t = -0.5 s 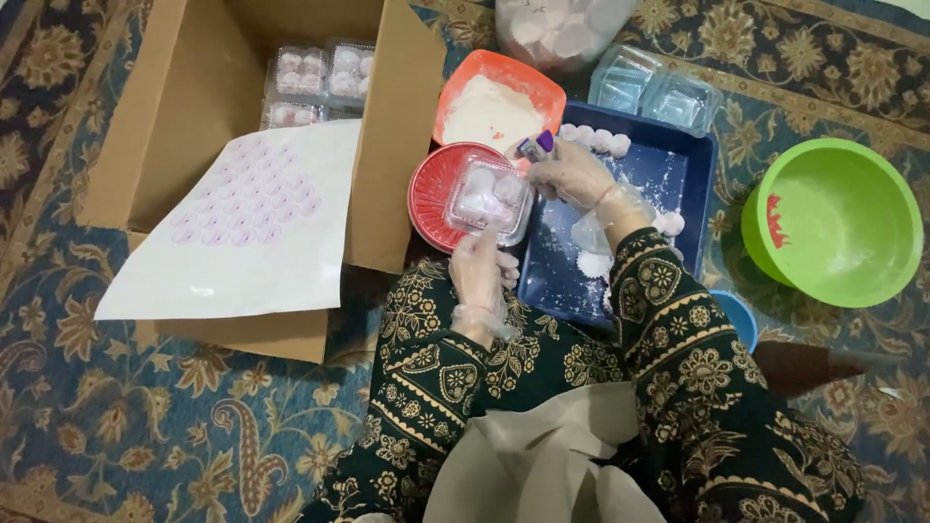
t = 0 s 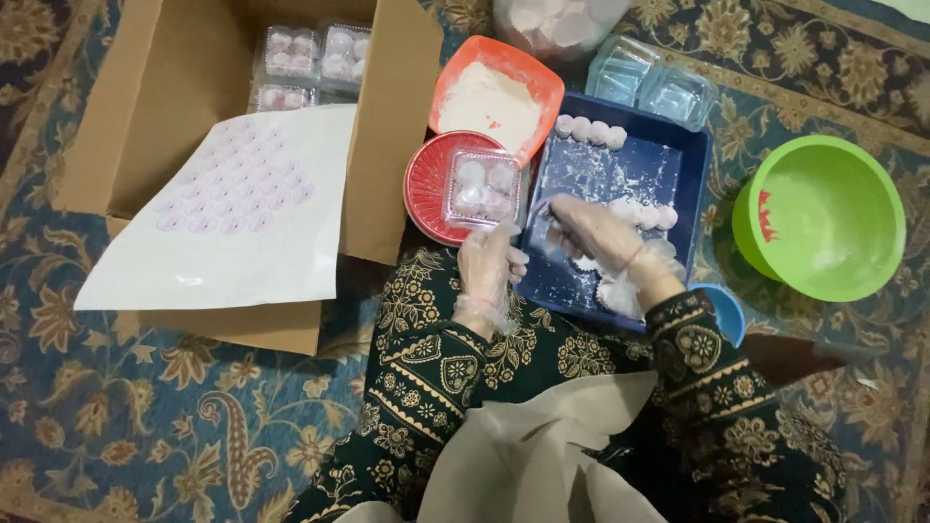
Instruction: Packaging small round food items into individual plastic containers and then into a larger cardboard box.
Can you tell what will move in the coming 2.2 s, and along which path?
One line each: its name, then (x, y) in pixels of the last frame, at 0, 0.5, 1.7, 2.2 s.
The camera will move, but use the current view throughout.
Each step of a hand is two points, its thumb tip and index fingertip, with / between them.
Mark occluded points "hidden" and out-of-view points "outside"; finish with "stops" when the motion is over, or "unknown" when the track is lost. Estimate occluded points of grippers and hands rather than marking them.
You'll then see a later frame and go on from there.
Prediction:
small purple stapler: (548, 221) (531, 230) (532, 226) (707, 226)
right hand: (531, 200)/(538, 224) (516, 217)/(523, 244) (529, 204)/(526, 235) (722, 209)/(718, 231)

